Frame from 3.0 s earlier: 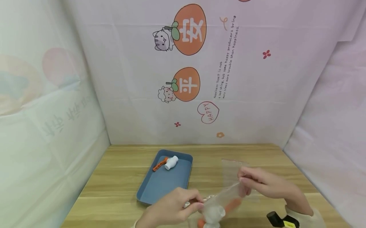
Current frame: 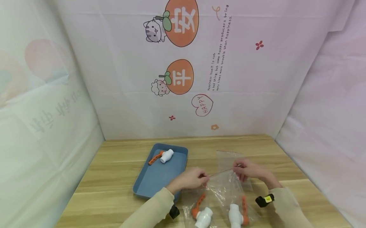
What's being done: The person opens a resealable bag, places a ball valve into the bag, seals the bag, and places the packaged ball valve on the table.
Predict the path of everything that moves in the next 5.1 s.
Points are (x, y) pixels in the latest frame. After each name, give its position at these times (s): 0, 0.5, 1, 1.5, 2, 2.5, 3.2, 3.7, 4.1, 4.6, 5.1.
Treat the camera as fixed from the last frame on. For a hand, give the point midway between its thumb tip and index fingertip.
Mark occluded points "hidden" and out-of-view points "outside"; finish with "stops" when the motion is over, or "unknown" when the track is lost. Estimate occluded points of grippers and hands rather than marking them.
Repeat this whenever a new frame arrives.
clear resealable bag: (232, 200) (232, 199) (235, 198) (222, 193) stops
clear resealable bag: (232, 166) (232, 166) (232, 166) (232, 166) (232, 166) (232, 166) (229, 165) (227, 163) (227, 159) (220, 152) (198, 159)
left hand: (212, 181) (205, 182) (208, 180) (203, 173) (198, 170) (200, 166) (203, 165) (203, 167) (206, 166) (208, 161) (205, 155)
right hand: (237, 171) (232, 173) (232, 173) (233, 167) (231, 157) (229, 151) (230, 153) (234, 152) (237, 142) (225, 137) (209, 146)

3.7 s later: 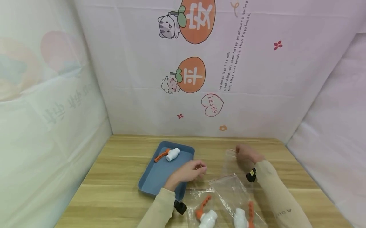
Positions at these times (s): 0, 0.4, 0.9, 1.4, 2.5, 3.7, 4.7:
clear resealable bag: (237, 167) (237, 163) (233, 157) (213, 165) (215, 169) (212, 172) (203, 159)
left hand: (210, 169) (214, 168) (217, 164) (215, 158) (215, 163) (215, 176) (210, 164)
right hand: (242, 155) (247, 146) (235, 140) (220, 149) (215, 167) (211, 172) (209, 162)

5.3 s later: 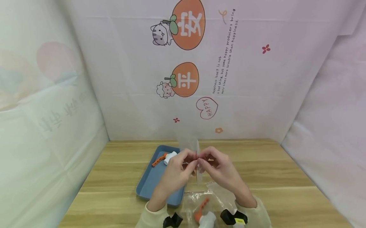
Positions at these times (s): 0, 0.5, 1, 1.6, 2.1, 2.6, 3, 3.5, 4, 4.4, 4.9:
clear resealable bag: (194, 157) (195, 158) (198, 164) (194, 162) (195, 162) (196, 162) (194, 162) (196, 166) (201, 168) (203, 171) (203, 171)
left hand: (203, 161) (201, 162) (203, 166) (204, 166) (204, 167) (207, 173) (206, 176) (208, 179) stops
right hand: (202, 160) (202, 163) (206, 167) (207, 167) (207, 167) (206, 171) (206, 172) (210, 174) stops

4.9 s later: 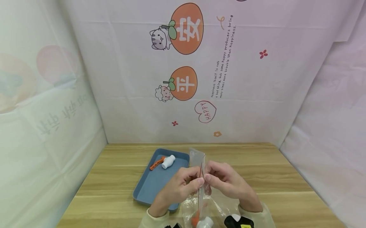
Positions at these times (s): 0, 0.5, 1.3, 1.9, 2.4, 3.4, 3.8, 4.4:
left hand: (205, 184) (207, 184) (197, 176) (194, 173) (189, 171) (183, 179) (181, 181) (188, 170)
right hand: (209, 180) (211, 180) (209, 173) (212, 170) (216, 167) (219, 167) (217, 167) (216, 164)

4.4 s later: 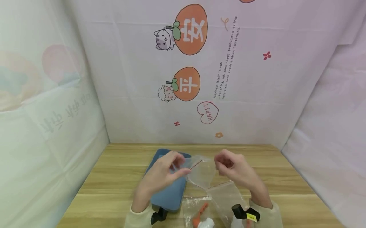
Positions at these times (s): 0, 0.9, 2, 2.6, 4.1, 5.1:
clear resealable bag: (199, 172) (205, 173) (197, 177) (199, 171) (142, 162) (139, 164)
left hand: (191, 170) (210, 168) (202, 160) (208, 167) (152, 152) (150, 152)
right hand: (219, 164) (218, 161) (212, 162) (209, 156) (183, 158) (166, 160)

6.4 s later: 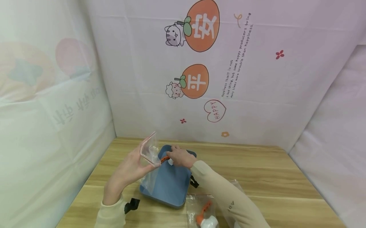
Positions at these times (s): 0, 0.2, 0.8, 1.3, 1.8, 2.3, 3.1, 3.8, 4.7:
clear resealable bag: (150, 163) (150, 163) (149, 163) (149, 164) (149, 164) (151, 164) (157, 169) (165, 175) (169, 183)
white ball valve with orange handle: (171, 159) (171, 159) (170, 159) (170, 160) (170, 160) (169, 165) (178, 159) (187, 155) (186, 158)
left hand: (160, 151) (160, 151) (160, 151) (159, 151) (160, 151) (161, 152) (169, 155) (179, 161) (184, 164)
right hand: (173, 159) (173, 160) (172, 160) (172, 161) (172, 161) (172, 164) (183, 157) (195, 152) (193, 154)

